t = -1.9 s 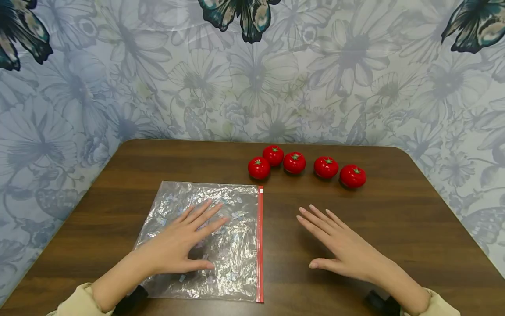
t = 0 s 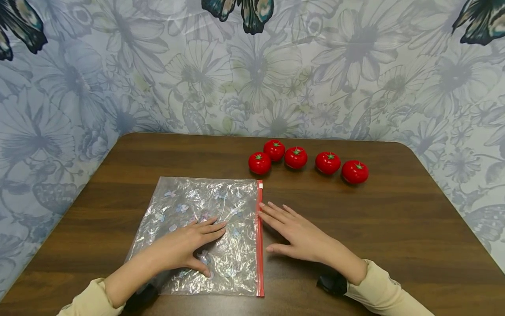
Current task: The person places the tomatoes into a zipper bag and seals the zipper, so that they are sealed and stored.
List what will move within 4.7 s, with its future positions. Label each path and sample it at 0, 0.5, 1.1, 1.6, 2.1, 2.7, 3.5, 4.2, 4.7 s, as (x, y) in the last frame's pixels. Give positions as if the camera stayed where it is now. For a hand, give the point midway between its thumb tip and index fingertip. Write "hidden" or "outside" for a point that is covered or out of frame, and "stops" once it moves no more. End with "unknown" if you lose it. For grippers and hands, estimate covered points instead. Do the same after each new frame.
left hand: (218, 255) (217, 254) (218, 254) (230, 227) (250, 209) (233, 208) (215, 204) (219, 201) (225, 207)
right hand: (261, 232) (259, 224) (253, 206) (253, 206) (252, 212) (253, 222) (257, 217) (255, 217) (268, 207)

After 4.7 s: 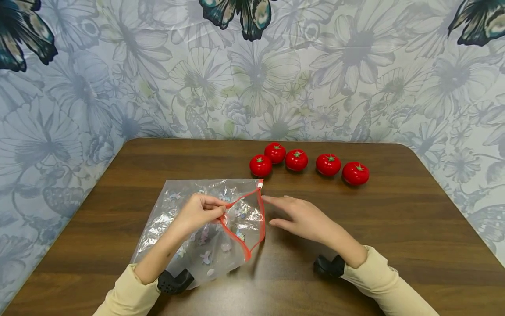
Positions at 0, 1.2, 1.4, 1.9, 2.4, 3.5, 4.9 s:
red tomato: (355, 174) (356, 174) (357, 175) (359, 174) (348, 173) (295, 191) (250, 229)
right hand: (267, 210) (357, 172) (358, 173) (359, 172) (347, 171) (294, 192) (247, 230)

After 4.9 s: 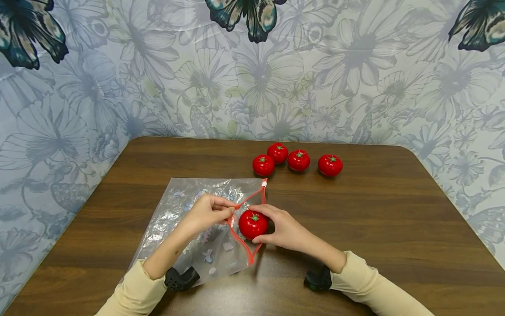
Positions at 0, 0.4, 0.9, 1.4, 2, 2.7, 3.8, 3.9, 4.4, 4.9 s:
red tomato: (253, 225) (252, 226) (252, 226) (246, 226) (230, 228) (227, 231) stops
right hand: (249, 226) (248, 227) (261, 224) (253, 226) (240, 228) (247, 224) (333, 161) stops

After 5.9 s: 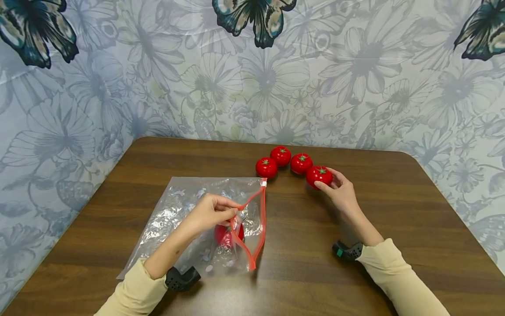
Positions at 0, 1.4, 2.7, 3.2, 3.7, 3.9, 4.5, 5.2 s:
red tomato: (319, 178) (282, 200) (259, 219) (262, 216) (260, 216) (258, 215) (251, 214) (245, 215)
right hand: (323, 175) (284, 198) (260, 215) (271, 211) (270, 215) (268, 216) (260, 215) (257, 219)

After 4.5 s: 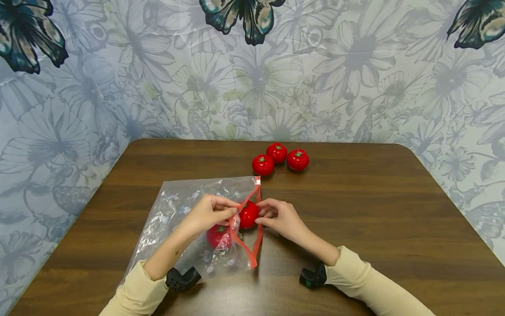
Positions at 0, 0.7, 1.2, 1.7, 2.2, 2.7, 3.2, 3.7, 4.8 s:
red tomato: (245, 215) (239, 217) (231, 210) stops
right hand: (255, 216) (252, 220) (247, 223) (247, 221) (261, 205) (287, 179) (300, 163) (300, 159) (300, 158)

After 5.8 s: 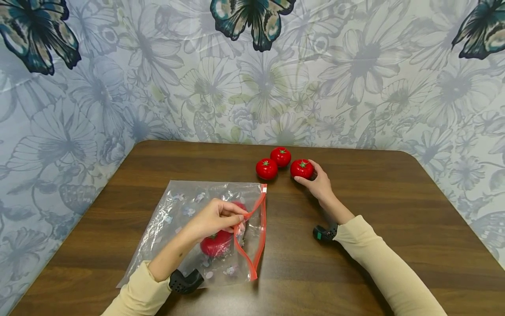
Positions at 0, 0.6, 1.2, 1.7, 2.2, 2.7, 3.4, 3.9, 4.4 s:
red tomato: (302, 170) (301, 176) (295, 188) (286, 203) (272, 220) (265, 223) (261, 226) stops
right hand: (303, 168) (301, 176) (296, 188) (287, 203) (273, 219) (265, 223) (260, 225) (261, 225) (270, 229)

